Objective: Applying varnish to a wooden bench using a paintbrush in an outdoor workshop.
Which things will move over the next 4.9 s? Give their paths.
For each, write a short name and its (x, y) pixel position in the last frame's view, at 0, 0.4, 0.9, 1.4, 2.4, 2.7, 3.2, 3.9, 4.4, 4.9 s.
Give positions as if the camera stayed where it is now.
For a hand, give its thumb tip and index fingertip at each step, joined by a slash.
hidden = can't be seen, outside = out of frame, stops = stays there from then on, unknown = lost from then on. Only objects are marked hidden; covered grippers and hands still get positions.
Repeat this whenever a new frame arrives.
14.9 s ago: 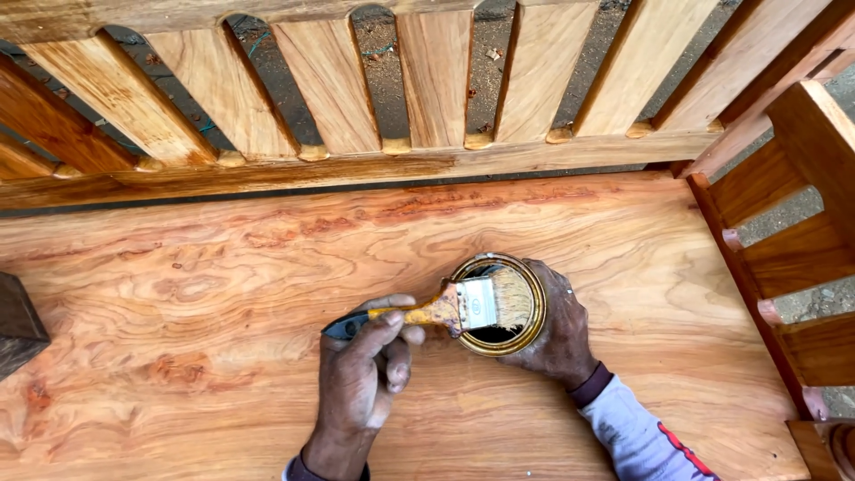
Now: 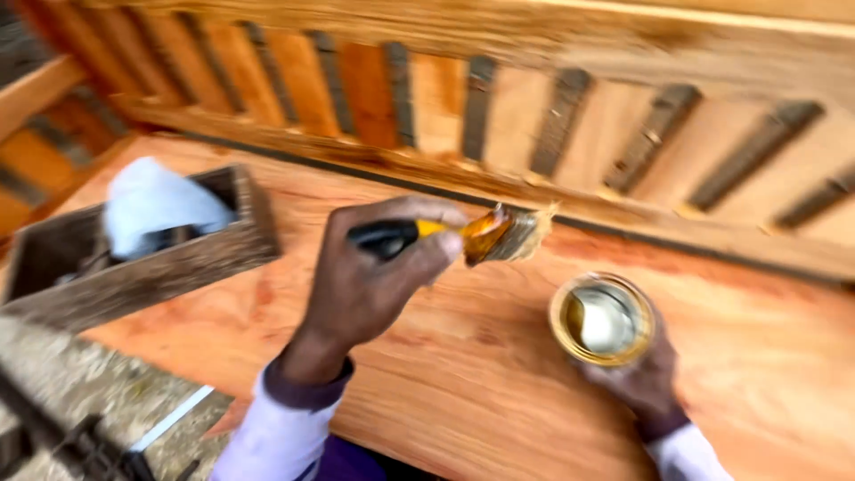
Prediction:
paintbrush with yellow and black handle: (461, 235) (610, 351) (612, 368) (605, 369) (600, 342) (588, 347) (581, 338) (586, 348) (559, 334) (538, 356)
open green and yellow varnish can: (603, 321) (591, 352) (606, 363) (607, 366) (606, 359) (602, 360) (602, 360) (600, 357) (592, 354) (594, 345)
left hand: (443, 234)/(452, 218) (602, 373)/(607, 345) (590, 379)/(596, 374) (583, 380)/(593, 376) (608, 349)/(597, 351) (598, 350)/(589, 344) (585, 347)/(578, 330) (605, 353)/(580, 343) (561, 340)/(552, 332) (511, 371)/(512, 352)
right hand: (577, 355)/(636, 296) (571, 381)/(638, 318) (571, 381)/(636, 326) (577, 377)/(636, 327) (577, 377)/(635, 323) (573, 385)/(620, 323) (574, 382)/(617, 324) (573, 382)/(627, 321) (573, 378)/(630, 320) (576, 379)/(638, 317)

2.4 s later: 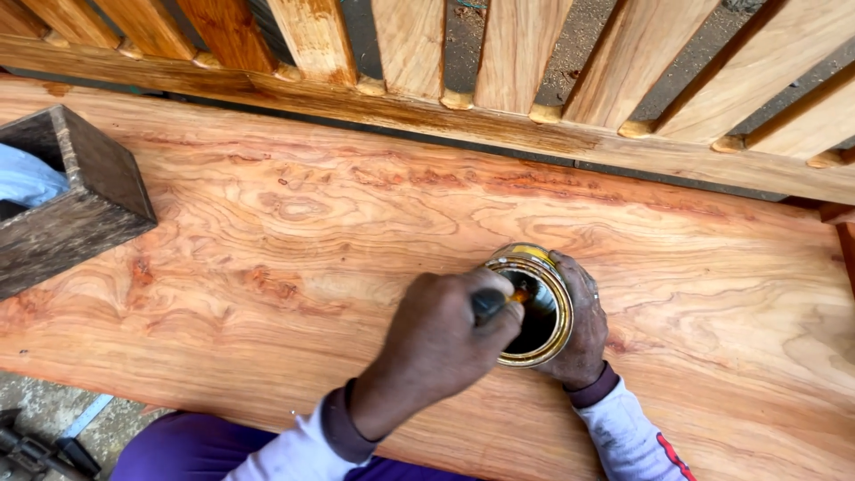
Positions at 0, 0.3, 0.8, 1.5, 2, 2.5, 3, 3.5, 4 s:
paintbrush with yellow and black handle: (510, 299) (500, 304) (488, 298) (498, 306) (464, 295) (450, 316) (442, 313) (441, 300) outside
open green and yellow varnish can: (528, 307) (525, 307) (525, 308) (524, 305) (516, 301) (516, 293) (526, 281) (533, 276) (543, 265)
left hand: (518, 308)/(508, 309) (510, 308)/(501, 301) (493, 309)/(485, 289) (518, 310)/(492, 300) (465, 303)/(457, 294) (418, 339)/(421, 315) (405, 346)/(405, 318) (394, 319)/(400, 301) (388, 65)/(359, 20)
right hand: (500, 328)/(557, 266) (497, 336)/(542, 265) (497, 333)/(539, 268) (497, 332)/(550, 263) (498, 327)/(554, 261) (500, 330)/(561, 258) (505, 321)/(564, 251) (501, 320)/(565, 249) (514, 307)/(583, 243)

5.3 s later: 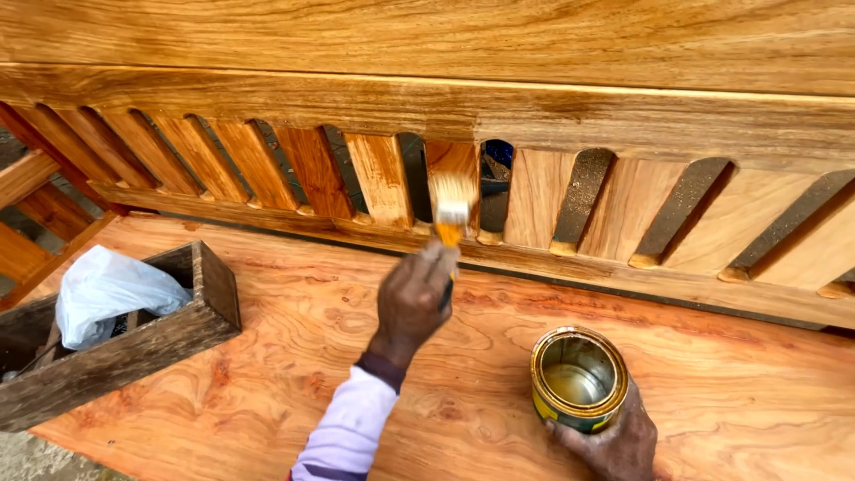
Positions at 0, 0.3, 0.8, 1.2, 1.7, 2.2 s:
paintbrush with yellow and black handle: (449, 232) (443, 219) (428, 228) (439, 272) (459, 286) (409, 265)
left hand: (449, 265)/(451, 245) (448, 253)/(444, 233) (436, 257)/(431, 239) (440, 297)/(442, 277) (459, 309)/(464, 288) (419, 284)/(409, 274)

